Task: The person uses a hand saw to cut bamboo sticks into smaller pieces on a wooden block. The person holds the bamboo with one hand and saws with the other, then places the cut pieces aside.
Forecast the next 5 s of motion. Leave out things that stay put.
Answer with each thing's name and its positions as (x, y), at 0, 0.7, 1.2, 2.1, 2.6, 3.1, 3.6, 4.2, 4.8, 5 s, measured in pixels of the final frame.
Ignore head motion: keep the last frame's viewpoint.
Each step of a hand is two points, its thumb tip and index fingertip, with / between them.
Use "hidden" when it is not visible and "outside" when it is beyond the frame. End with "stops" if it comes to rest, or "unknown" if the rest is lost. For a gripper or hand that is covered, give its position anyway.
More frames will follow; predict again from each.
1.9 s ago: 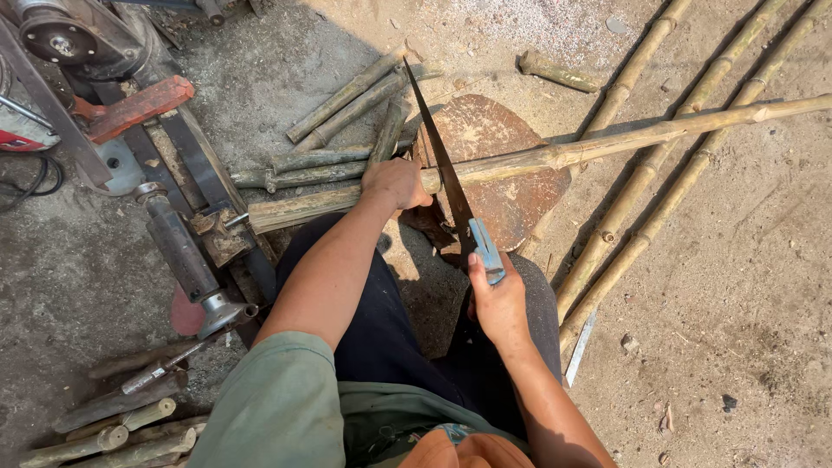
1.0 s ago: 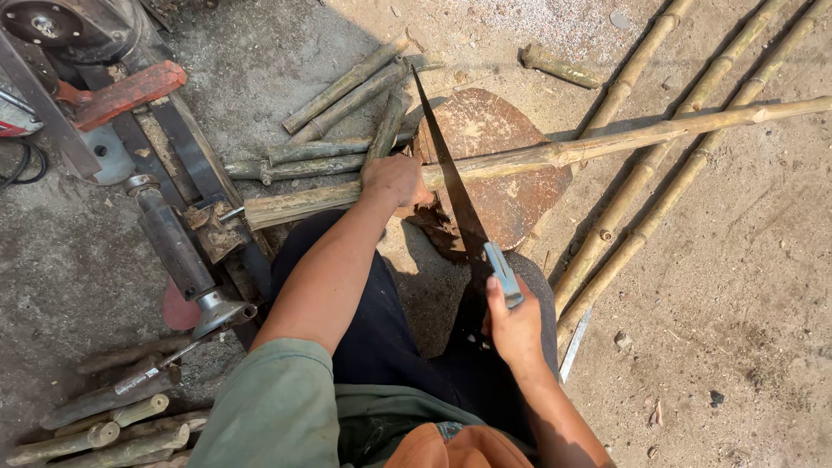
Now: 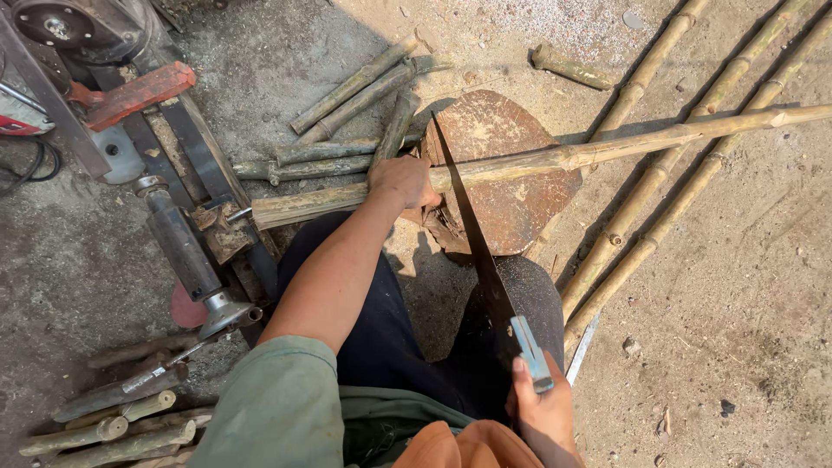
hand saw with blue handle: (494, 289) (470, 206) (472, 205) (493, 298) (503, 322) (506, 333) (508, 335) (509, 326) (503, 311) (461, 206)
left hand: (438, 205)/(418, 175) (444, 204)/(419, 184) (447, 201)/(415, 176) (437, 209)/(416, 173) (438, 210)/(418, 179) (436, 209)/(408, 197) (435, 207)/(410, 187) (438, 206)/(412, 190) (436, 204)/(410, 182) (429, 204)/(413, 173)
right hand: (517, 360)/(514, 353) (492, 283)/(492, 289) (489, 276)/(492, 276) (515, 369)/(541, 354) (531, 404)/(543, 369) (528, 408)/(540, 390) (537, 414)/(547, 392) (535, 393)/(546, 376) (535, 393)/(542, 372) (483, 260)/(489, 258)

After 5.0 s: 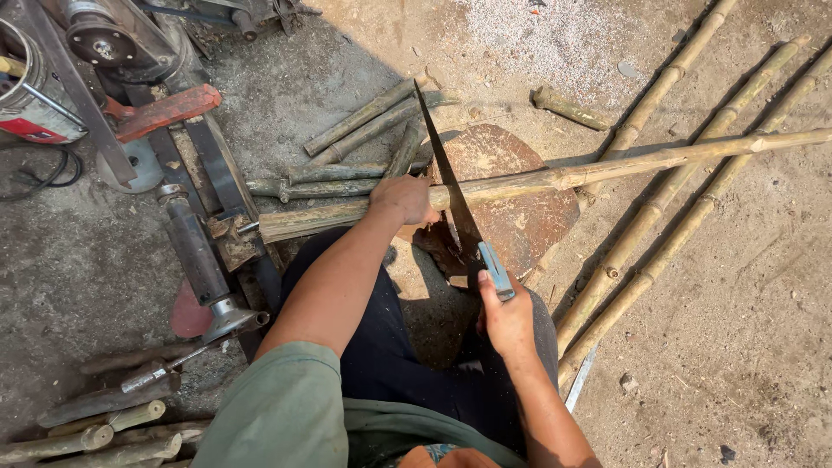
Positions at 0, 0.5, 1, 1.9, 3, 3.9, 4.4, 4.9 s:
hand saw with blue handle: (464, 224) (460, 238) (469, 264) (498, 347) (482, 325) (454, 223) (447, 218) (478, 283)
long pale bamboo pole: (551, 179) (544, 167) (540, 172) (523, 168) (530, 167) (524, 167) (524, 180) (516, 172)
left hand: (433, 222)/(420, 192) (421, 216)/(412, 185) (421, 217)/(410, 187) (420, 217)/(403, 197) (416, 215)/(408, 185) (408, 209)/(406, 189) (421, 221)/(411, 192) (417, 214)/(408, 191)
right hand: (483, 275)/(490, 275) (482, 301)/(484, 305) (494, 337)/(499, 332) (527, 402)/(530, 394) (506, 411)/(513, 401) (472, 276)/(478, 283) (462, 260)/(471, 269) (500, 356)/(523, 346)

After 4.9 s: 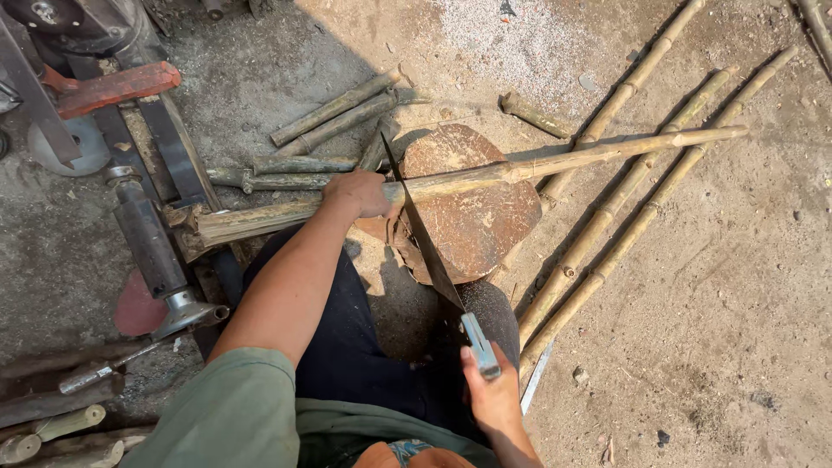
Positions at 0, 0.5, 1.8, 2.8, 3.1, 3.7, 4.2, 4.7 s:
hand saw with blue handle: (445, 283) (467, 336) (423, 226) (478, 346) (430, 233) (427, 249) (420, 215) (426, 221)
right hand: (465, 355)/(486, 345) (490, 409)/(499, 389) (440, 278)/(442, 286) (502, 412)/(512, 395) (448, 289)/(452, 295) (448, 308)/(450, 318) (437, 270)/(442, 284) (445, 277)/(447, 287)

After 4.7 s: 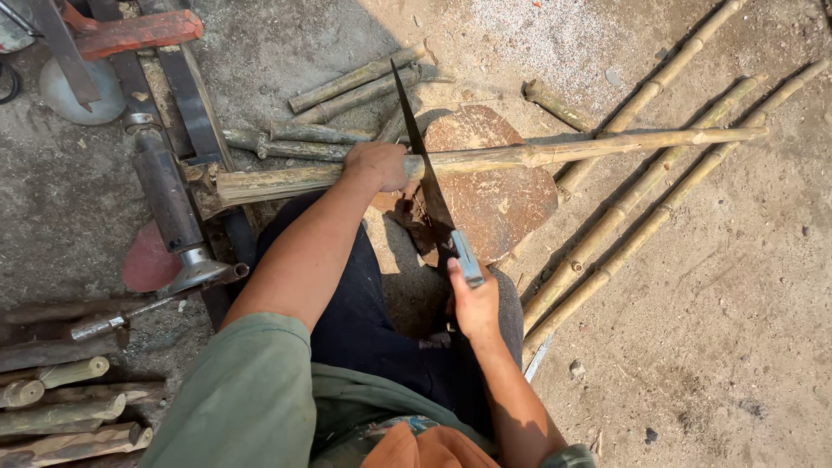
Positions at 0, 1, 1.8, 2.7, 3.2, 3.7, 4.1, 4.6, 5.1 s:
hand saw with blue handle: (437, 208) (476, 330) (441, 217) (472, 333) (460, 307) (439, 244) (439, 214) (480, 312) (570, 287)
long pale bamboo pole: (504, 157) (525, 158) (519, 166) (515, 162) (511, 163) (505, 163) (509, 168) (593, 167) (607, 165)
short thick bamboo piece: hidden hidden hidden hidden hidden hidden hidden (304, 182) (487, 127)
left hand: (406, 193)/(394, 171) (404, 197)/(402, 164) (408, 202)/(399, 166) (406, 194)/(397, 163) (402, 196)/(401, 153) (402, 197)/(396, 152) (406, 204)/(402, 160) (386, 159)/(356, 128) (493, 176)/(499, 117)
right hand: (453, 265)/(454, 276) (496, 397)/(511, 368) (454, 266)/(456, 275) (489, 397)/(504, 379) (468, 369)/(480, 352) (454, 310)/(455, 318) (449, 270)/(452, 276) (517, 393)/(521, 382) (595, 390)/(563, 374)

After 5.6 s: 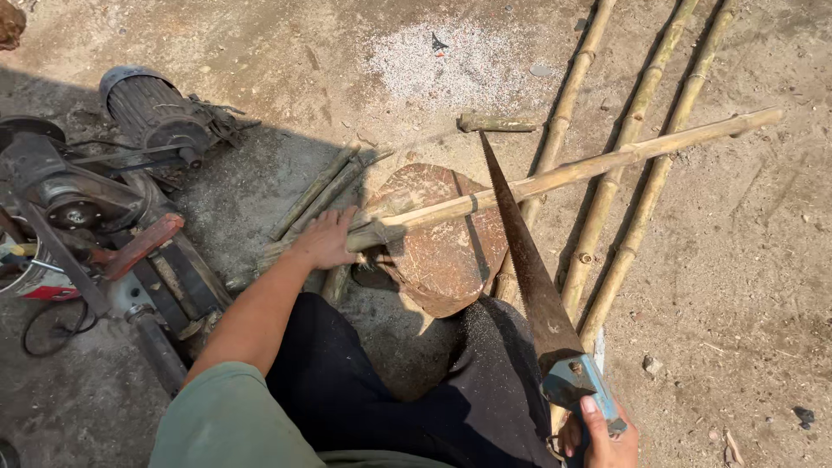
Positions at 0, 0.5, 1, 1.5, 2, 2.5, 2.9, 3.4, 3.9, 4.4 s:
hand saw with blue handle: (549, 319) (422, 289) (424, 285) (429, 300) (403, 309) (416, 314) (454, 361) (442, 355) (423, 340) (410, 305)
long pale bamboo pole: (533, 186) (459, 218) (434, 238) (453, 242) (440, 220) (456, 219) (457, 220) (444, 221) (443, 223) (453, 212)
short thick bamboo piece: (325, 237) (288, 257) (276, 259) (282, 266) (263, 262) (223, 241) stops
left hand: (353, 263)/(355, 205) (341, 281)/(339, 222) (349, 253)/(350, 216) (354, 259)/(347, 225) (336, 255)/(319, 227) (375, 269)/(363, 236) (359, 259)/(364, 242) (360, 260)/(363, 254) (364, 257)/(367, 249) (363, 253)/(366, 244)
right hand: (586, 399)/(577, 385) (439, 341)/(451, 340) (444, 344)/(458, 356) (447, 358)/(459, 369) (416, 374)/(431, 374) (428, 376)/(444, 372) (474, 438)/(486, 427) (461, 436)/(475, 427) (435, 413)/(454, 405) (420, 373)/(447, 361)

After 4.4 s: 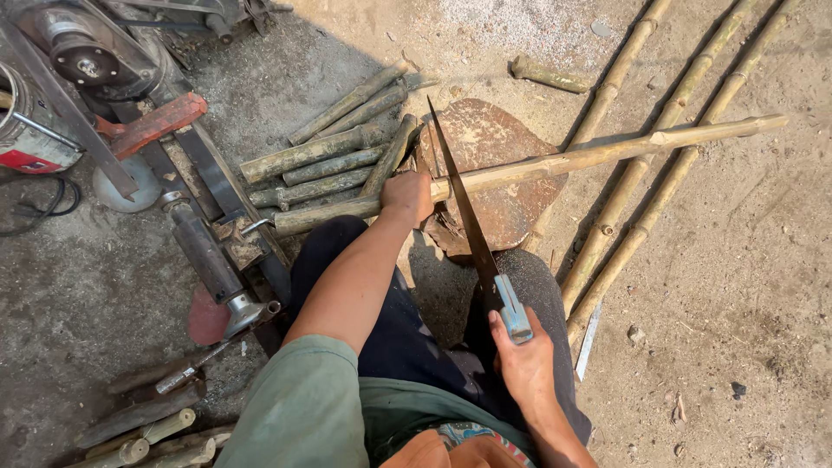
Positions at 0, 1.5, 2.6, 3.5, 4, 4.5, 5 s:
hand saw with blue handle: (482, 254) (478, 299) (490, 327) (458, 237) (453, 225) (449, 211) (459, 220)
long pale bamboo pole: (536, 168) (514, 172) (503, 170) (513, 165) (509, 164) (503, 162) (504, 159)
left hand: (419, 197)/(421, 189) (411, 205)/(407, 201) (401, 206)/(399, 210) (405, 202)/(406, 204) (407, 205)/(406, 207) (407, 205)/(402, 203) (406, 197)/(402, 195)
right hand: (492, 318)/(511, 311) (489, 369)/(502, 350) (507, 399)/(516, 385) (470, 300)/(477, 305) (469, 290)/(474, 292) (468, 267)/(475, 269) (476, 274)/(481, 274)

